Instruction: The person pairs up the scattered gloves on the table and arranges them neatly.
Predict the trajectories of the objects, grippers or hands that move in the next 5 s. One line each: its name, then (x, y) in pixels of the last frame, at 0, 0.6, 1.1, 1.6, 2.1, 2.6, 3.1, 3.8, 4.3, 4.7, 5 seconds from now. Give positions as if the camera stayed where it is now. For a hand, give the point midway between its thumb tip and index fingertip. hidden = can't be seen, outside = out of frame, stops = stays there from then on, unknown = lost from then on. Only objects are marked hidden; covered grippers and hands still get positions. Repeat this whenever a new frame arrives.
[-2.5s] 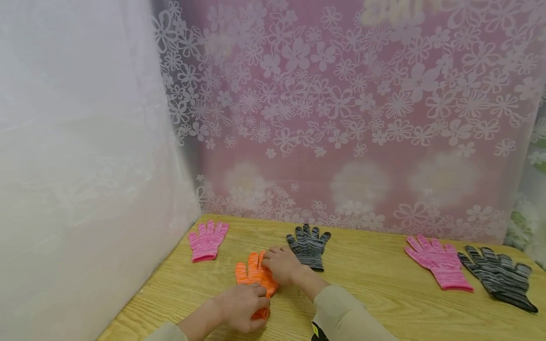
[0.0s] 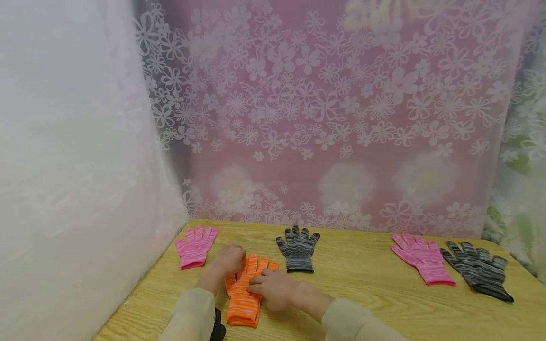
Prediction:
left hand: (248, 261) (246, 263) (250, 268) (251, 266) (259, 259) (256, 260) (255, 261) (255, 265) stops

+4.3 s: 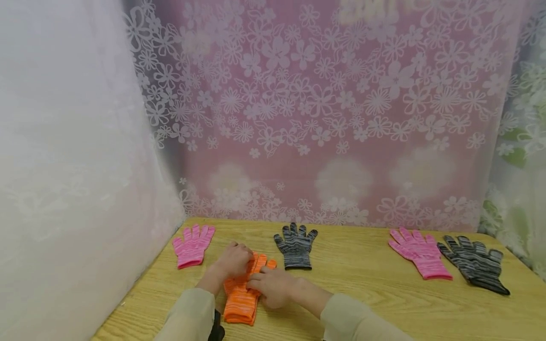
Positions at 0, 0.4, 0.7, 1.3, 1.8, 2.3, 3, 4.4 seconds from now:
orange knit glove: (242, 289) (242, 289) (245, 288) (252, 284) stops
left hand: (256, 264) (256, 264) (255, 264) (256, 290) (259, 299) stops
right hand: (258, 291) (258, 292) (262, 290) (270, 291) (271, 291) (272, 290) (275, 284) (301, 266)

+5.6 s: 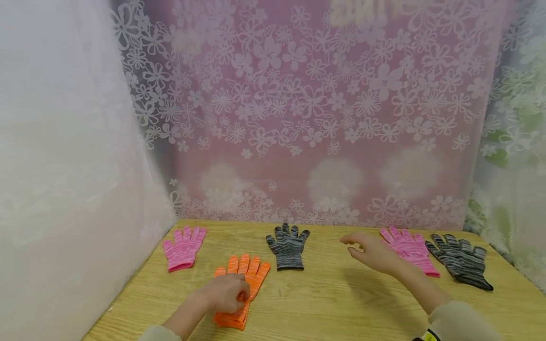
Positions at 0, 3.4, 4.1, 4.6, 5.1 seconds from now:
dark gray striped glove: (462, 260) hidden (420, 238) (422, 240) (420, 243)
left hand: (252, 303) (255, 291) (281, 260) (296, 257) (292, 263)

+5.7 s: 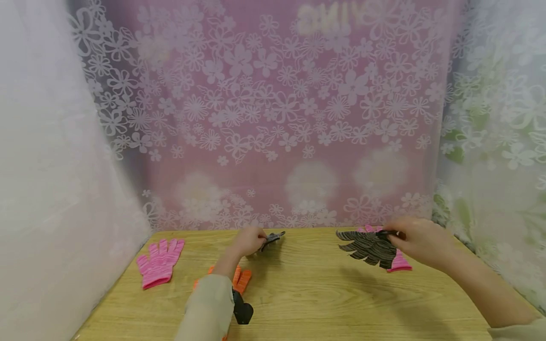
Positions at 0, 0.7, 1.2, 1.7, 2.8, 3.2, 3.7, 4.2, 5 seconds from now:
dark gray striped glove: (270, 241) (259, 227) (253, 224) (253, 226) (261, 237) (265, 239) (284, 253) (295, 257) (299, 282)
dark gray striped glove: (372, 246) (324, 245) (295, 259) (283, 277) (292, 289) (293, 293) (293, 295) (294, 295) (297, 322)
left hand: (272, 242) (261, 217) (255, 214) (256, 216) (264, 227) (270, 232) (285, 247) (296, 252) (302, 300)
right hand: (389, 234) (339, 236) (313, 255) (301, 278) (301, 319) (307, 326) (309, 332) (311, 332) (318, 333)

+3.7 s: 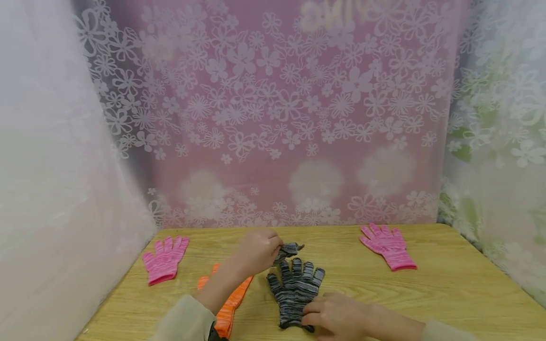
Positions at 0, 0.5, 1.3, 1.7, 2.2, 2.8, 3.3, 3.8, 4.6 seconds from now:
dark gray striped glove: (287, 251) (298, 255) (301, 281) (300, 284) stops
dark gray striped glove: (296, 293) (296, 293) (300, 320) (300, 320) (300, 320) (300, 320) hidden hidden hidden
left hand: (288, 245) (298, 251) (305, 299) (304, 310) (305, 316) (296, 315) (292, 321) (294, 326) (309, 331)
right hand: (312, 330) (313, 330) (320, 331) (326, 315) (315, 319) (307, 310) (307, 329) (311, 327) (324, 276)

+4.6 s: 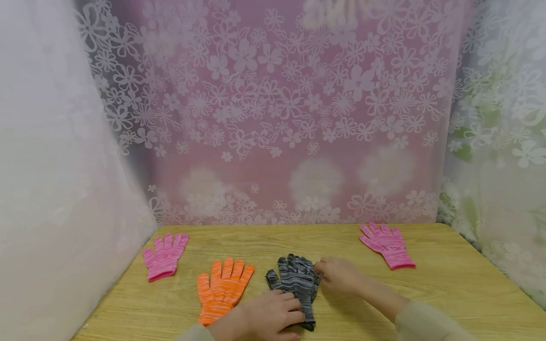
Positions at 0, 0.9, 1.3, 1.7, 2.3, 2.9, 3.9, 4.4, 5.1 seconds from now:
right hand: (323, 275) (325, 259) (323, 263) (317, 276) (321, 289) (311, 261) (313, 260) (310, 263) (300, 263)

